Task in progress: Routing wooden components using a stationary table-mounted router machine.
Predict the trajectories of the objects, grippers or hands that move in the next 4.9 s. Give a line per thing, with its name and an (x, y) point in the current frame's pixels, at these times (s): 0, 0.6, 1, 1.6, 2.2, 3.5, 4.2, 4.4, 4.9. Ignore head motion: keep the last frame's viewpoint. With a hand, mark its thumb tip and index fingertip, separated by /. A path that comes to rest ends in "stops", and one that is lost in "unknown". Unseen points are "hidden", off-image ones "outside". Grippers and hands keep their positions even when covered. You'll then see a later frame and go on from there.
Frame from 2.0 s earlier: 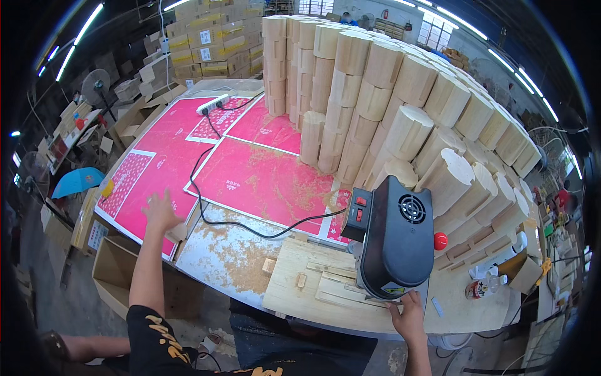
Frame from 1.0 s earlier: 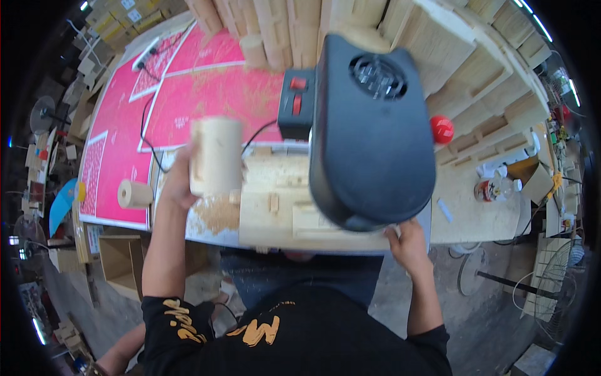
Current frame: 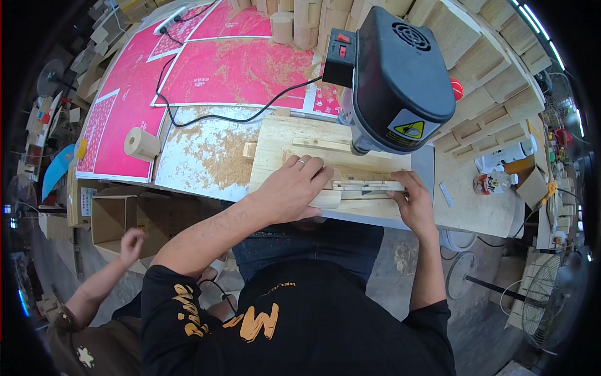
grooved wooden cylinder: (317, 190) (334, 165) (334, 163) (337, 164) (355, 167) (311, 174) (337, 163) stops
slotted wooden template strip: (368, 186) (361, 162) (356, 158) (355, 161) (376, 165) (371, 181) (361, 162) (352, 159) (351, 160)
machine lever with red ball knob: (455, 90) (455, 90) (457, 90) (417, 188) (408, 191) (461, 97) (461, 97) (452, 93) (405, 195)
left hand: (313, 210)/(329, 168) (332, 186)/(306, 143) (329, 183)/(304, 143) (332, 183)/(307, 142) (349, 183)/(326, 136) (287, 186)/(303, 160) (329, 183)/(306, 138) stops
right hand: (391, 192)/(393, 176) (386, 178)/(398, 160) (452, 120)/(440, 104) (417, 181)/(413, 171) (400, 183)/(399, 171) (391, 189)/(392, 176) (394, 169)/(395, 153) (473, 99)/(447, 84) (396, 187)/(394, 180)

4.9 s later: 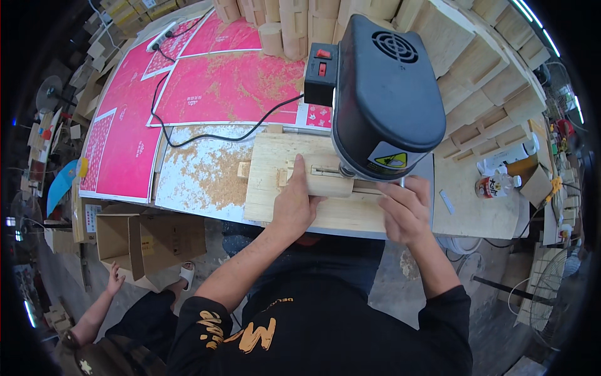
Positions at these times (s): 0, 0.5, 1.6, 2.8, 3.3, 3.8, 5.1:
grooved wooden cylinder: (329, 178) (353, 182) (291, 194) (333, 180) (348, 183) (348, 184) (107, 156)
slotted wooden template strip: (347, 174) (373, 179) (359, 190) (353, 176) (367, 177) (369, 172) hidden
machine lever with red ball knob: (402, 210) (400, 212) (452, 97) (402, 212) (439, 166) (445, 108) (451, 100)
left hand: (322, 196)/(296, 153) (342, 197)/(323, 157) (280, 211)/(286, 182) (324, 197)/(298, 155) (337, 200)/(316, 158) (335, 197)/(323, 148) (279, 52)/(252, 35)
right hand: (391, 204)/(389, 197) (391, 202)/(391, 199) (384, 200)/(384, 185) (387, 204)/(388, 198) (430, 156)/(423, 153) (437, 126)/(433, 104) (397, 223)/(402, 205)

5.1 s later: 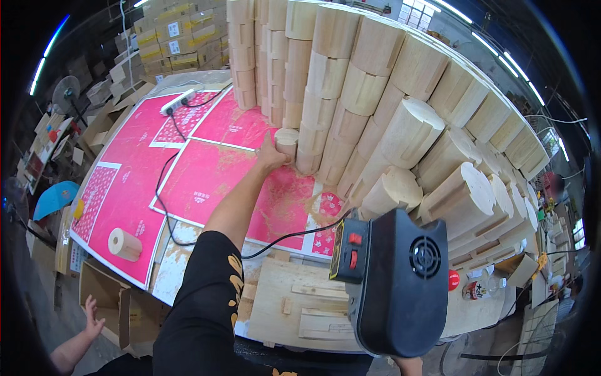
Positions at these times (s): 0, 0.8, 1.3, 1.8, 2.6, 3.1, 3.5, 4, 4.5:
grooved wooden cylinder: (286, 145) (300, 337) (332, 337) (334, 325) (336, 315) (349, 319) (351, 320) (345, 324) (314, 341)
slotted wooden template strip: hidden (351, 321) (352, 310) (353, 299) (357, 301) (367, 301) (364, 303) (361, 305) (362, 315)
machine lever with red ball knob: (453, 280) (453, 280) (453, 280) (453, 280) (395, 349) (444, 315) (389, 340) (451, 294) (451, 294)
left hand: (291, 159)/(268, 133) (277, 331)/(293, 294) (322, 333)/(327, 293) (330, 322)/(305, 294) (330, 318)/(307, 288) (338, 319)/(319, 289) (340, 319)/(324, 279) (332, 329)/(323, 284) (285, 328)/(296, 307)
right hand: (386, 335)/(393, 319) (385, 327)/(385, 315) (378, 318)/(379, 305) (376, 313)/(389, 295) (391, 334)/(389, 327) (445, 291)/(432, 291) (371, 325)/(377, 322) (429, 285)/(422, 265) (381, 322)/(383, 309)

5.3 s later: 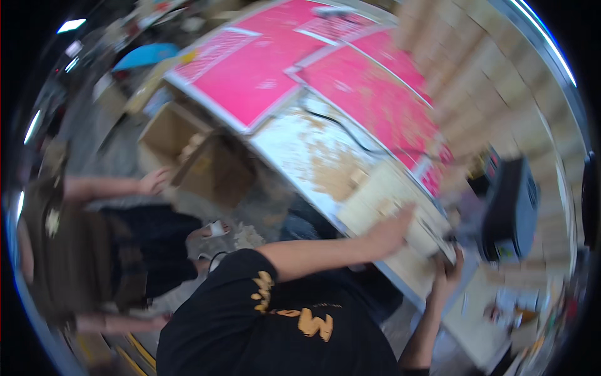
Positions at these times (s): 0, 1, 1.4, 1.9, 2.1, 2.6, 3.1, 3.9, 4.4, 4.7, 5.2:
grooved wooden cylinder: (424, 236) (422, 240) (425, 241) (399, 241) (375, 216) (389, 229) (417, 231) (413, 229) (424, 238) (422, 239) (383, 189)
slotted wooden template strip: (438, 240) (436, 245) (437, 246) (417, 255) (428, 269) (424, 255) (427, 238) (424, 234) (436, 243) (438, 247) (429, 243)
machine lever with red ball knob: hidden (521, 244) (466, 286) (528, 233) (528, 233) (528, 233) (528, 233) (454, 282) (467, 291) (501, 283) (532, 233)
left hand: (404, 241)/(409, 202) (404, 244)/(412, 202) (413, 248)/(423, 199) (379, 252)/(393, 218) (351, 230)/(375, 200) (358, 225)/(387, 216) (404, 244)/(406, 195) (398, 244)/(402, 193) (409, 252)/(414, 205) (406, 250)/(420, 205) (366, 197)/(376, 155)
right hand: (439, 260)/(454, 247) (512, 252)/(510, 248) (457, 272)/(462, 269) (438, 270)/(445, 259) (441, 286)/(447, 276) (436, 274)/(443, 263) (434, 257)/(450, 247) (439, 270)/(445, 265) (455, 273)/(458, 272) (475, 270)/(486, 260) (443, 272)/(452, 261)

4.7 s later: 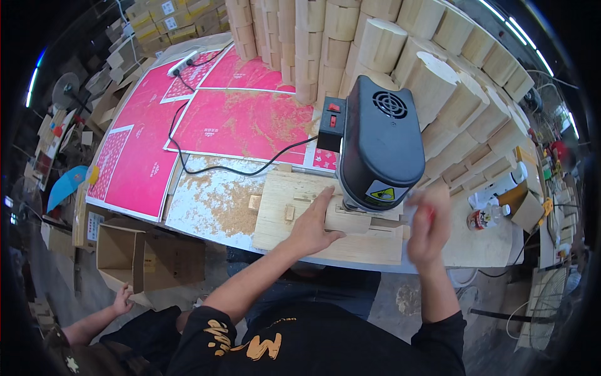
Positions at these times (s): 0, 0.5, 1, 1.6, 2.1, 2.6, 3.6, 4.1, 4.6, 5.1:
grooved wooden cylinder: (347, 216) (279, 200) (142, 176) (142, 176) (142, 176) (142, 176) (142, 176) (142, 176) hidden hidden
grooved wooden cylinder: hidden hidden outside outside (295, 232) (331, 217) (336, 214) (351, 215) (346, 219) (299, 230)
slotted wooden template strip: (370, 211) (364, 212) (359, 227) (361, 225) (362, 224) (352, 212) (353, 211) (359, 213) (365, 215) (366, 225)
machine lever with red ball knob: (429, 215) (431, 142) (431, 142) (431, 142) (431, 142) (431, 142) (392, 239) (405, 244) (428, 142) (437, 142)
left hand: (341, 233)/(328, 188) (271, 214)/(259, 174) (194, 107)/(174, 91) outside (286, 237)/(293, 217) (332, 235)/(307, 194) (335, 232)/(306, 191) (349, 235)/(325, 195) (337, 238)/(330, 193) (277, 244)/(284, 212)
right hand: (402, 216)/(407, 200) (395, 228)/(396, 214) (392, 236)/(396, 220) (388, 239)/(391, 225) (382, 234)/(383, 222) (376, 226)/(382, 207) (379, 234)/(382, 227) (394, 231)/(392, 227) (415, 164)/(413, 151) (392, 232)/(391, 220)

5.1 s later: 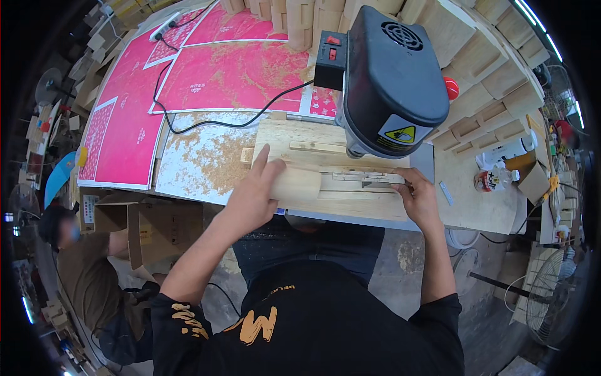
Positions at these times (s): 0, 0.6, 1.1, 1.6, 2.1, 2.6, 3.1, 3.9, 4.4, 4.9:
grooved wooden cylinder: (296, 184) (309, 176) (338, 169) (337, 167) (335, 165) (356, 170) (337, 183) (336, 177) (332, 162) (335, 169)
slotted wooden template strip: (368, 178) (371, 174) (357, 163) (354, 163) (352, 162) (357, 169) (363, 176) (358, 168) (352, 159) (355, 166)
machine lever with red ball knob: (451, 88) (451, 88) (451, 88) (450, 89) (410, 197) (401, 199) (449, 91) (449, 91) (449, 91) (395, 194)
left hand: (273, 201)/(278, 165) (285, 196)/(294, 168) (336, 186)/(304, 139) unknown
right hand: (397, 186)/(395, 173) (398, 182)/(396, 169) (381, 177)/(387, 162) (468, 103)/(440, 81) (403, 182)/(401, 172) (391, 189)/(388, 190) (394, 164)/(395, 144) (382, 179)/(386, 161) (408, 151)/(411, 132) (387, 194)/(390, 183)

